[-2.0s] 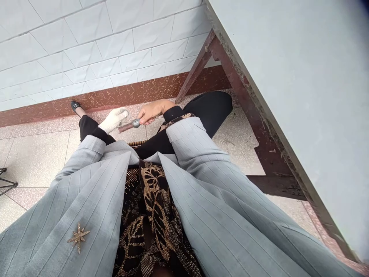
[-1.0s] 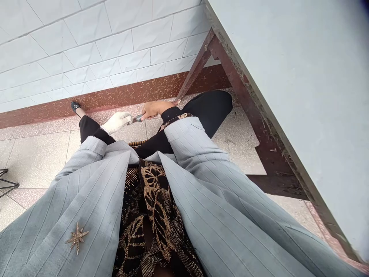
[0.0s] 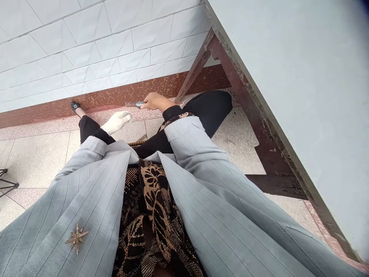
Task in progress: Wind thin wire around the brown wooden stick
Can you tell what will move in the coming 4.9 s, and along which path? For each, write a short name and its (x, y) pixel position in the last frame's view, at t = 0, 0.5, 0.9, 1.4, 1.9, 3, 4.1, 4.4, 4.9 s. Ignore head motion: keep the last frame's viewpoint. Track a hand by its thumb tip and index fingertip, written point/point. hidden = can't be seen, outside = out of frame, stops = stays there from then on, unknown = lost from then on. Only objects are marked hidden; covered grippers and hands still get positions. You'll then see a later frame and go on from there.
brown wooden stick with wire coil: (147, 104) (142, 119) (145, 94) (147, 113) (144, 95) (142, 110) (142, 117) (145, 92) (146, 107)
thin silver wire: (140, 104) (135, 121) (138, 90) (139, 116) (137, 90) (134, 110) (134, 118) (139, 85) (138, 108)
curved gray-brown stick: (141, 139) (125, 137) (120, 137) stops
right hand: (141, 109)/(145, 110) (136, 125)/(141, 123) (133, 90)/(139, 97) (141, 120)/(148, 119) (133, 94)/(136, 101) (134, 114)/(138, 116) (134, 121)/(140, 121) (135, 84)/(139, 95) (140, 113)/(144, 114)

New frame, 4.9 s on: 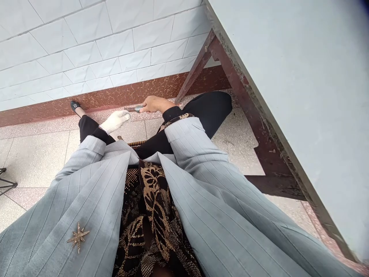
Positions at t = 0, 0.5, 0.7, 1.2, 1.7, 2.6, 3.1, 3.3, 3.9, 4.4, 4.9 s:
brown wooden stick with wire coil: (146, 108) (147, 89) (148, 92) (146, 118) (142, 99) (142, 104) (146, 104) (147, 116) (145, 96) (147, 121) (145, 95)
thin silver wire: (138, 109) (142, 82) (143, 86) (139, 121) (135, 96) (134, 102) (138, 103) (139, 120) (139, 91) (140, 125) (139, 90)
curved gray-brown stick: (121, 138) (127, 136) (126, 135) (126, 138) (126, 139) (134, 139) stops
left hand: (132, 116)/(129, 121) (130, 109)/(127, 117) (130, 111)/(127, 117) (126, 111)/(124, 116) (131, 114)/(129, 120) (134, 114)/(130, 119) (133, 119)/(130, 124) (132, 120)/(129, 124) (132, 115)/(129, 121) (132, 117)/(129, 121) (132, 113)/(129, 120)
right hand: (140, 113)/(145, 115) (140, 82)/(139, 92) (139, 88)/(142, 94) (141, 123)/(147, 123) (131, 100)/(139, 105) (131, 107)/(136, 112) (138, 108)/(143, 109) (141, 123)/(147, 122) (134, 92)/(140, 99) (142, 130)/(148, 126) (135, 92)/(141, 97)

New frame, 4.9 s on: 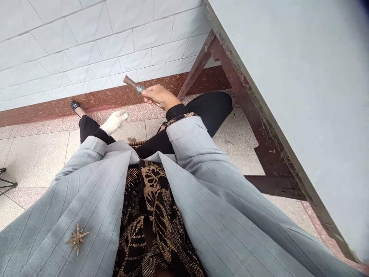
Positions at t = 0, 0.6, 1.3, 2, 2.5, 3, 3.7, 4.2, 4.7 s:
brown wooden stick with wire coil: (146, 95) (148, 114) (144, 101) (147, 118) (145, 95) (148, 114) (146, 99) (149, 119) (144, 98)
thin silver wire: (140, 90) (139, 117) (136, 99) (140, 122) (138, 90) (140, 117) (138, 95) (142, 123) (136, 92)
curved gray-brown stick: (132, 140) (130, 141) (132, 141) (137, 139) (130, 137) (132, 137) (135, 138) (126, 138) (122, 138)
right hand: (135, 92)/(141, 97) (142, 120)/(146, 120) (134, 101)/(144, 104) (141, 126)/(147, 125) (135, 95)/(139, 100) (142, 120)/(150, 120) (134, 98)/(140, 104) (144, 125)/(151, 124) (132, 93)/(141, 99)

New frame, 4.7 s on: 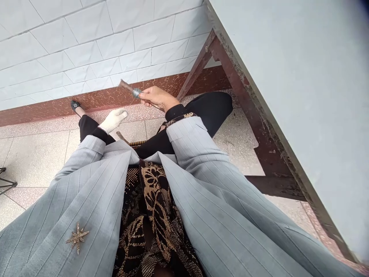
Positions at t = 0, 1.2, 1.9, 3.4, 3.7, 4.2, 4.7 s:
brown wooden stick with wire coil: (144, 98) (145, 94) (148, 119) (147, 92) (148, 105) (144, 97) (147, 103)
thin silver wire: (136, 92) (138, 88) (141, 123) (141, 85) (140, 105) (137, 93) (139, 102)
curved gray-brown stick: (122, 138) (129, 141) hidden hidden hidden hidden (140, 139)
right hand: (132, 93)/(141, 99) (134, 89)/(141, 96) (141, 126)/(146, 123) (136, 86)/(140, 94) (141, 111)/(147, 112) (133, 91)/(138, 99) (139, 107)/(143, 108)

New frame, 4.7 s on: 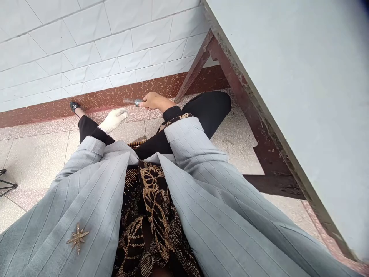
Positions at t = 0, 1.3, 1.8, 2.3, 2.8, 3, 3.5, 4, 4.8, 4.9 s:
brown wooden stick with wire coil: (146, 104) (148, 114) (142, 121) (147, 109) (143, 121) (142, 119) (146, 108) (144, 122) (149, 117) (149, 121)
thin silver wire: (138, 102) (140, 116) (135, 124) (139, 110) (136, 123) (135, 121) (138, 108) (137, 126) (142, 122) (141, 125)
curved gray-brown stick: (140, 139) (124, 137) (126, 138) (133, 137) (127, 138) (129, 137) (130, 137) (129, 139) stops
right hand: (138, 107)/(143, 108) (141, 120)/(149, 119) (135, 127)/(142, 127) (140, 114)/(144, 115) (136, 127)/(139, 128) (136, 125)/(139, 126) (139, 112)/(143, 112) (138, 130)/(141, 130) (143, 125)/(148, 124) (142, 129)/(147, 127)

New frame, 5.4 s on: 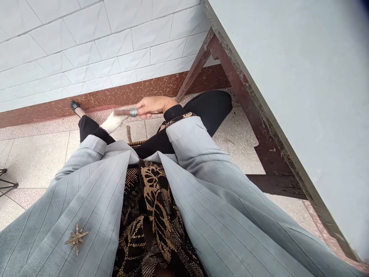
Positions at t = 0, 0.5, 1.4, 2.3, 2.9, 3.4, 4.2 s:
brown wooden stick with wire coil: (142, 112) (147, 119) (145, 105) (141, 108) (143, 121) (141, 104) (143, 104)
thin silver wire: (133, 112) (141, 122) (137, 103) (132, 108) (135, 124) (133, 102) (135, 102)
right hand: (132, 115)/(136, 117) (141, 125)/(146, 124) (138, 108)/(140, 108) (133, 112)/(134, 113) (138, 127)/(140, 128) (132, 106)/(133, 109) (134, 109)/(133, 111)

